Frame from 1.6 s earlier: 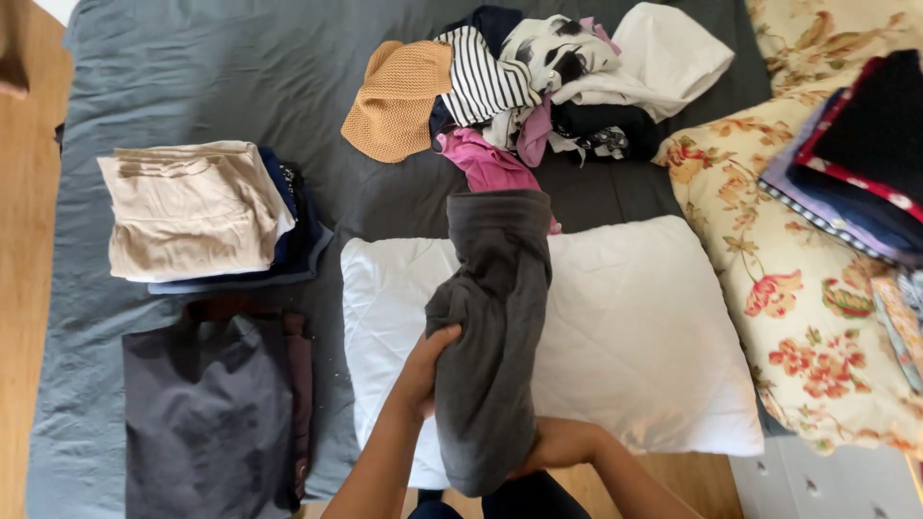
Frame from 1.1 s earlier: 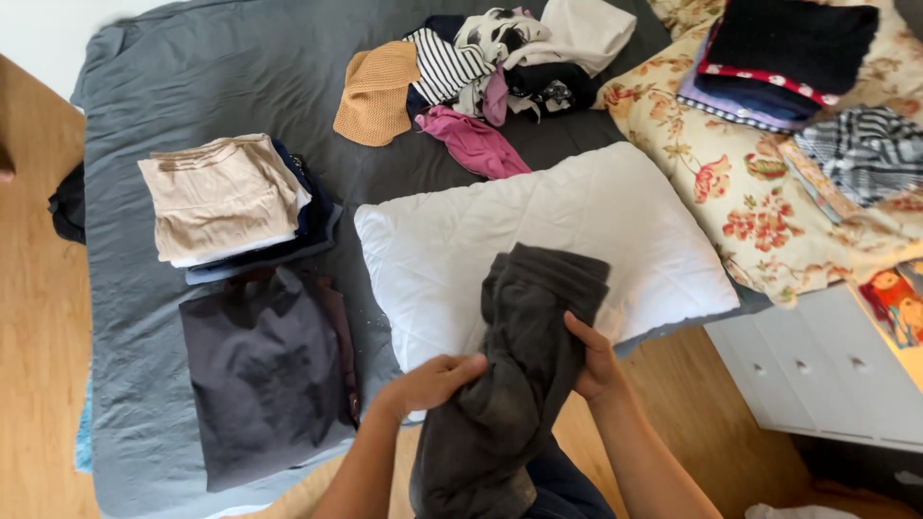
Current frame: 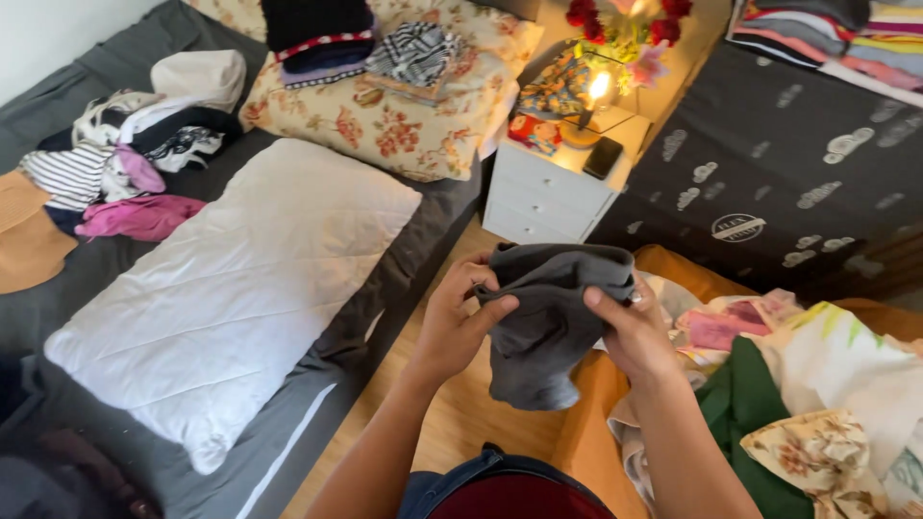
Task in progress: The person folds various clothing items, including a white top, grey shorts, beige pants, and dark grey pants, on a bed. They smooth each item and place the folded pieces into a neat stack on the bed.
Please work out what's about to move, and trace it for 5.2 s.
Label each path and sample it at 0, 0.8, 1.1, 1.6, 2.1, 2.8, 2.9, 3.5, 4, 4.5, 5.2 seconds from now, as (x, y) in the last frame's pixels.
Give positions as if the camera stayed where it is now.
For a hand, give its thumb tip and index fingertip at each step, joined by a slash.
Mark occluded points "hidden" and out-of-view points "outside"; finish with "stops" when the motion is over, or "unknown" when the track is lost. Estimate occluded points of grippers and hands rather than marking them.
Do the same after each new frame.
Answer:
dark grey sweatpants: (551, 314) (576, 325) (503, 286) (368, 307) (303, 333) (197, 252) (197, 250) (215, 257) (225, 240) (161, 214) (243, 383)
left hand: (513, 306)/(496, 292) (567, 303)/(543, 287) (483, 295)/(451, 286) (318, 327)/(245, 300) (144, 343)/(104, 319) (115, 246)/(108, 243) (179, 294)/(187, 297) (249, 322)/(247, 336) (214, 289)/(222, 292) (86, 288)/(61, 278) (89, 440)/(74, 429)
right hand: (585, 301)/(589, 258) (578, 341)/(571, 347) (522, 320)/(509, 295) (494, 285)/(490, 271) (439, 322)/(444, 303) (286, 220)/(310, 212) (304, 245)/(321, 243) (313, 267)/(319, 266) (292, 226)/(284, 227) (237, 180)/(213, 159) (273, 264)/(269, 251)

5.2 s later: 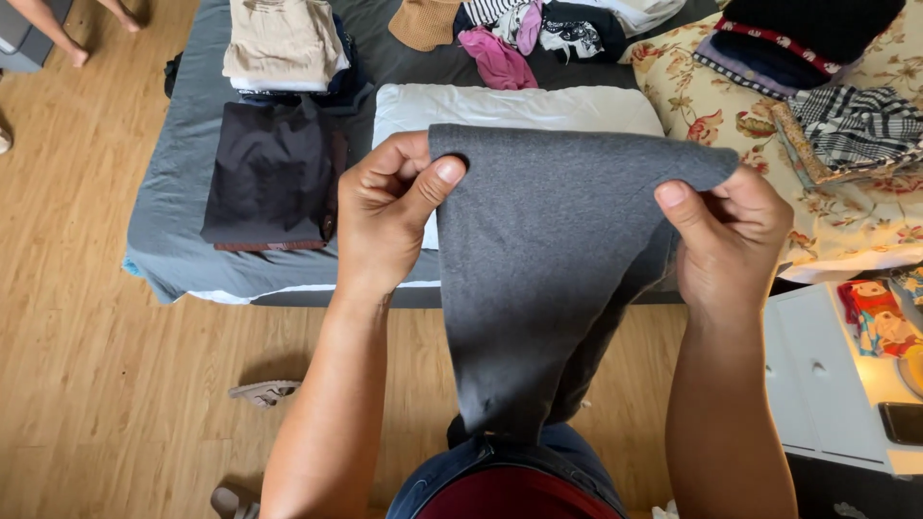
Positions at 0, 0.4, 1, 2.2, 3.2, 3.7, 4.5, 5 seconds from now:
dark grey sweatpants: (548, 245) (598, 80) (535, 57) (541, 149) (542, 167) outside (555, 139) (557, 143)
left hand: (455, 170)/(454, 154) (515, 73)/(508, 66) outside (498, 145)/(476, 174) (500, 142)/(479, 153) (548, 81)/(526, 28) (512, 170)/(498, 168) (511, 160)/(500, 163)
right hand: (670, 189)/(682, 175) (679, 54)/(679, 43) outside (590, 135)/(602, 135) (555, 120)/(560, 135) (617, 58)/(635, 33) (596, 172)/(607, 178) (594, 174)/(605, 182)

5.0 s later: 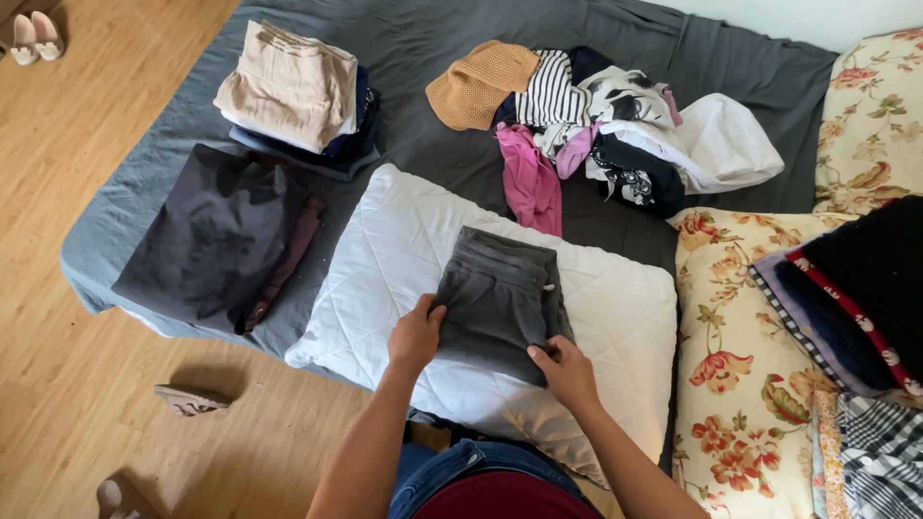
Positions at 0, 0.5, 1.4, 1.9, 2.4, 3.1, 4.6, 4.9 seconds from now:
dark grey sweatpants: (498, 306) (490, 305) (319, 119) (287, 63) (274, 76) (271, 83) stops
white jeans: (718, 144) (718, 144) (718, 144) (718, 144) (718, 144) (718, 144) (654, 176) (638, 305)
lilac garment: (574, 151) (574, 151) (574, 151) (574, 151) (574, 151) (574, 151) (591, 131) (544, 228)
left hand: (444, 304)/(437, 295) (441, 300)/(423, 299) (230, 103)/(237, 97) (219, 54)/(219, 30) (261, 52)/(242, 13) (345, 138)/(354, 109) (610, 232)/(605, 222) (596, 306)/(603, 278)
right hand: (530, 348)/(544, 354) (528, 317)/(567, 309) (335, 136)/(341, 86) (318, 92)/(324, 52) (315, 126)/(345, 81) (334, 155)/(354, 123) (666, 244)/(641, 238) (682, 286)/(653, 274)

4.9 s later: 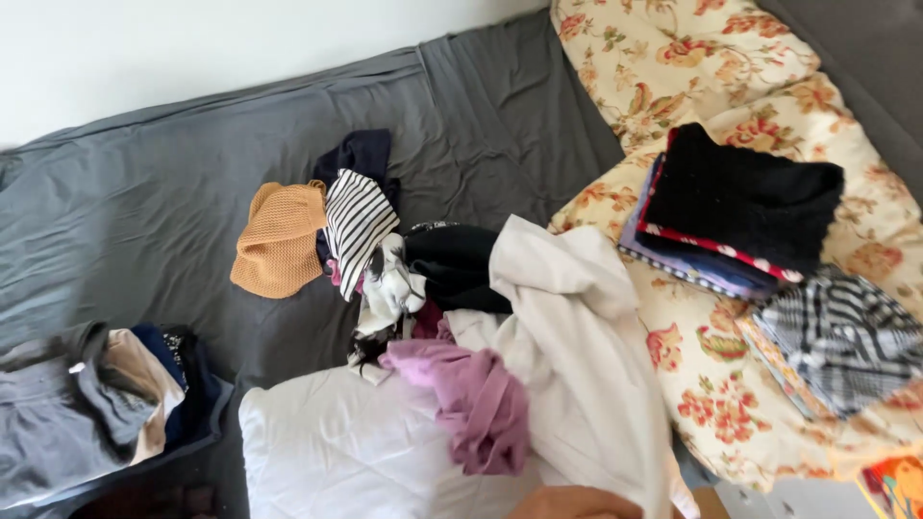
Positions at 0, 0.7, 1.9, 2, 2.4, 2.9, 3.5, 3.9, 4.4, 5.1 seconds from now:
white jeans: (584, 360) (626, 458) outside outside outside outside outside outside outside outside
lilac garment: (473, 401) (449, 429) outside stops
left hand: (568, 443)/(554, 413) (458, 453)/(450, 418) outside outside outside outside outside outside outside outside
right hand: (608, 342)/(576, 330) outside outside outside outside outside outside outside outside outside

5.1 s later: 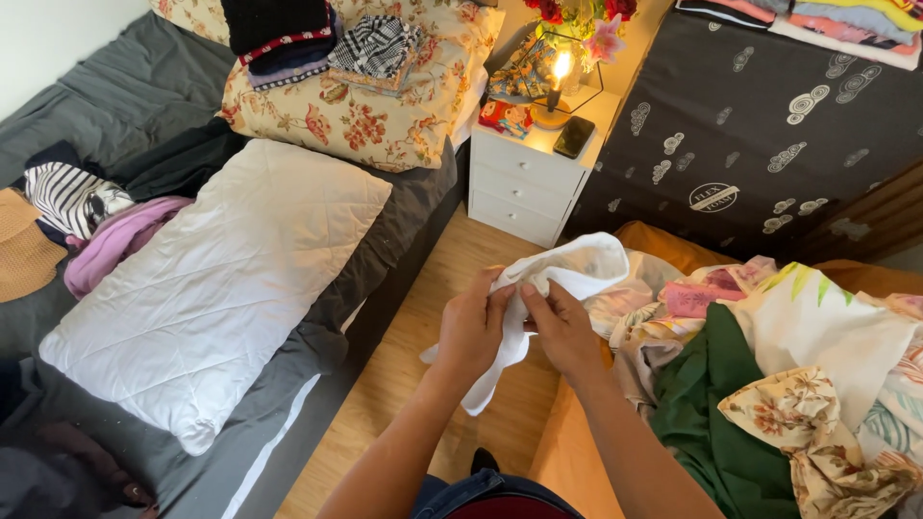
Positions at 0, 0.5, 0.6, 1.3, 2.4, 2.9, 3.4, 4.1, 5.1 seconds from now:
white jeans: (541, 296) (516, 308) (516, 308) (452, 297) (403, 373) (287, 413) (138, 256) (174, 277) (188, 284)
left hand: (507, 286)/(506, 271) (491, 297)/(484, 269) (482, 290)/(476, 265) (329, 278)/(326, 249) (277, 347)/(270, 319) (78, 402)/(61, 378) outside (161, 350)/(160, 367) (214, 360)/(218, 378)
right hand: (526, 287)/(517, 290) (555, 297)/(506, 299) (556, 305)/(513, 308) (519, 310)/(504, 306) (524, 306)/(530, 289) (444, 316)/(441, 309) (262, 193)/(272, 180) (288, 268)/(298, 271) (287, 279)/(294, 280)

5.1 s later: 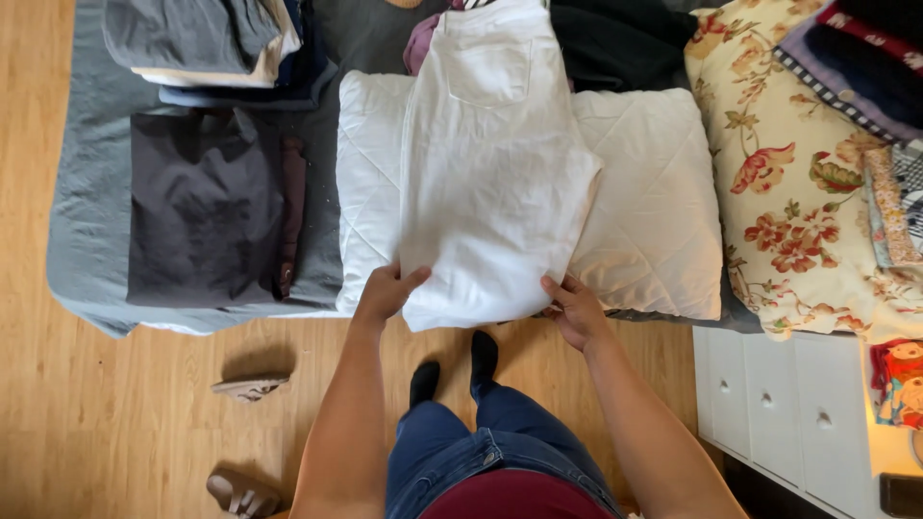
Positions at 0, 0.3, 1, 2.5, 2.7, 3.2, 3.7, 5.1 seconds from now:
white jeans: (490, 173) (485, 199) (505, 486) outside (520, 442) (480, 204) (479, 180) (490, 234)
left hand: (426, 269)/(414, 266) (411, 237)/(412, 228) (291, 494)/(315, 446) outside (360, 361)/(356, 340) (448, 197)/(434, 166) (444, 262)/(419, 264) (415, 311)/(416, 272)
right hand: (547, 277)/(549, 267) (579, 254)/(573, 234) outside outside (858, 347)/(907, 356) (541, 198)/(561, 209) (499, 265)/(538, 256) (554, 318)/(569, 297)

